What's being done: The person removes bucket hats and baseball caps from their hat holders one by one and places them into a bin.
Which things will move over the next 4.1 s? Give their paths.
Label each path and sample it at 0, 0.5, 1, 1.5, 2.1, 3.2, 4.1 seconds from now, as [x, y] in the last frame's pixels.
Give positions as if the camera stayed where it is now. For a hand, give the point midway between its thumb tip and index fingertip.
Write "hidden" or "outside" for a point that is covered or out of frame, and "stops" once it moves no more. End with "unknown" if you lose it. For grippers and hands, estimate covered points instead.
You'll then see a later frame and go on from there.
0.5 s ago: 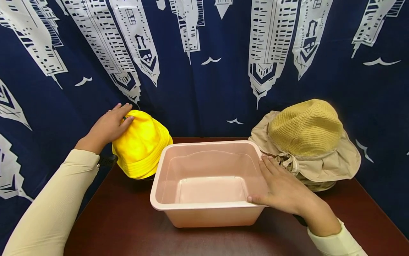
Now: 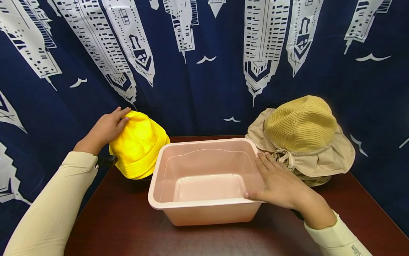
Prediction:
yellow bucket hat with green sprout: [138, 144] [137, 142] [138, 136] [144, 132] [169, 136] [203, 169] [210, 184]
left hand: [134, 113] [135, 109] [137, 101] [145, 96] [173, 102] [216, 142] [230, 167]

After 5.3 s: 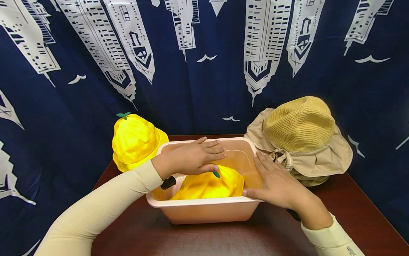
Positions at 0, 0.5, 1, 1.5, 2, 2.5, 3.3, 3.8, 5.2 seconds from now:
yellow bucket hat with green sprout: [137, 142] [137, 142] [137, 142] [137, 142] [137, 142] [137, 142] [135, 145] [132, 147] [126, 146]
left hand: [226, 163] [214, 151] unknown

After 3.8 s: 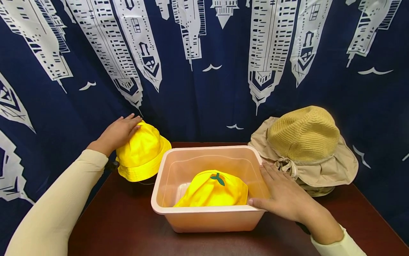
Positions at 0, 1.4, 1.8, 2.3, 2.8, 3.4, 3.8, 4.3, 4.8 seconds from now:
yellow bucket hat with green sprout: [142, 151] [137, 150] [136, 152] [135, 151] [137, 149] [139, 151] [139, 150] [142, 145] [140, 141]
left hand: [145, 124] [141, 123] [142, 123] [139, 123] [137, 122] [145, 124] [145, 122] [142, 117] [132, 116]

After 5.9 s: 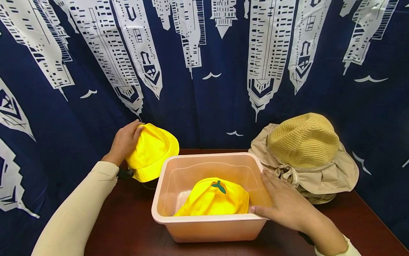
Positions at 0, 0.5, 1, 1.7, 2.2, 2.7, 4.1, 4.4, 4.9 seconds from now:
yellow bucket hat with green sprout: [152, 151] [150, 153] [151, 150] [148, 148] [146, 147] [147, 148] [133, 153] [131, 154] [136, 145]
left hand: [147, 126] [153, 128] [150, 123] [145, 120] [140, 119] [140, 121] [121, 125] [117, 124] [125, 109]

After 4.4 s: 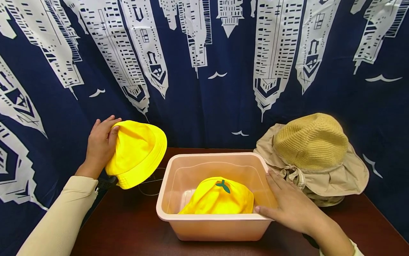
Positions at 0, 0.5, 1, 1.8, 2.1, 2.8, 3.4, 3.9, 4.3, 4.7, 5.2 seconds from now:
yellow bucket hat with green sprout: [137, 152] [142, 144] [185, 150] [213, 184] [216, 192] [220, 194] stops
left hand: [124, 122] [132, 108] [189, 113] [236, 171] [235, 180] [205, 177] [179, 194] stops

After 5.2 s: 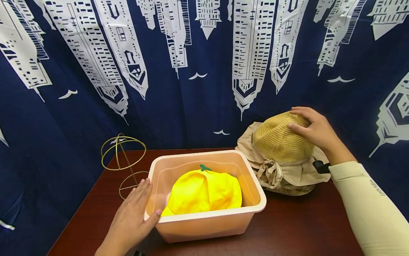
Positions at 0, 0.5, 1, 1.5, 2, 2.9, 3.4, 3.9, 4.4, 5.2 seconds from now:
straw hat with beige brim and bow: [282, 147] [281, 148] [281, 149] [281, 150] [282, 148] [283, 133] [263, 127] [240, 124] [216, 137] [201, 172]
right hand: [293, 119] [287, 119] [287, 119] [288, 118] [293, 113] [302, 89] [280, 81] [255, 79] [223, 96] [196, 156]

